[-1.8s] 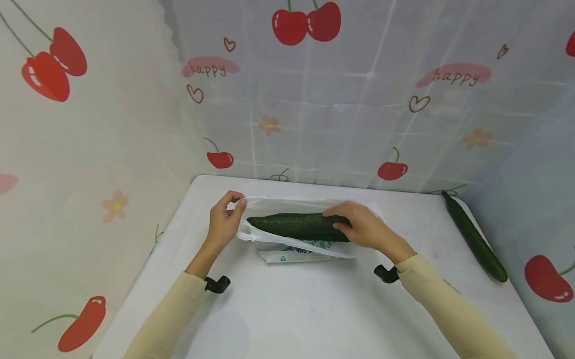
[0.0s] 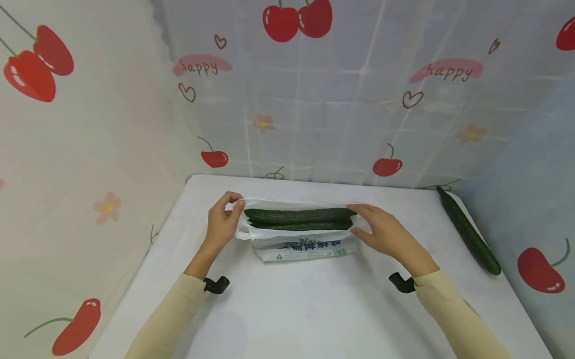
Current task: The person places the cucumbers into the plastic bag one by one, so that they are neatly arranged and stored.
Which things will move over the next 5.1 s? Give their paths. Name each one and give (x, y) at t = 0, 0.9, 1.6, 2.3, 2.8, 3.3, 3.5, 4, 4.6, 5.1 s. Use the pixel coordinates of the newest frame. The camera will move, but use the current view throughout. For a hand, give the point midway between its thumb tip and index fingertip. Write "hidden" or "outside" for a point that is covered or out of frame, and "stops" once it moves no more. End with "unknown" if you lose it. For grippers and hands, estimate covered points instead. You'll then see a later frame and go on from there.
dark green cucumber: (468, 231) (468, 231) (467, 230) (468, 226) (467, 226) (467, 225) (466, 224) (459, 219) (443, 208) (433, 206)
right hand: (353, 219) (410, 214) (477, 225) (481, 238) (482, 239) (483, 239) (484, 239) (476, 234) (459, 224) (449, 221)

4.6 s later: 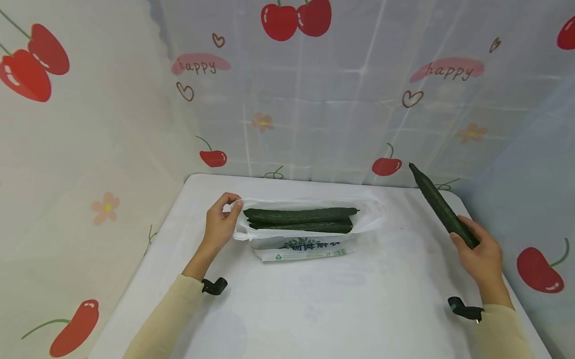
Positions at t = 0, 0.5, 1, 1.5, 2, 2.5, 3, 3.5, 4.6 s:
dark green cucumber: (443, 208) (433, 207) (418, 203) (406, 198) (395, 195) (369, 202) (336, 215) (307, 220) (300, 229)
right hand: (458, 224) (449, 221) (436, 219) (426, 214) (416, 210) (397, 216) (366, 223) (341, 223) (326, 231)

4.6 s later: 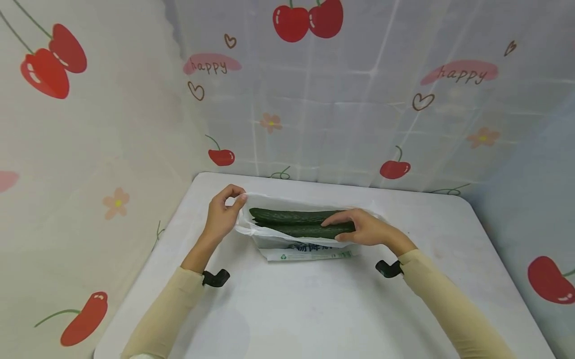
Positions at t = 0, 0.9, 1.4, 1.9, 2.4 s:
left hand: (249, 196) (249, 195) (250, 196) (252, 197) (257, 211)
right hand: (332, 232) (349, 231) (357, 238) (361, 227) (360, 231)

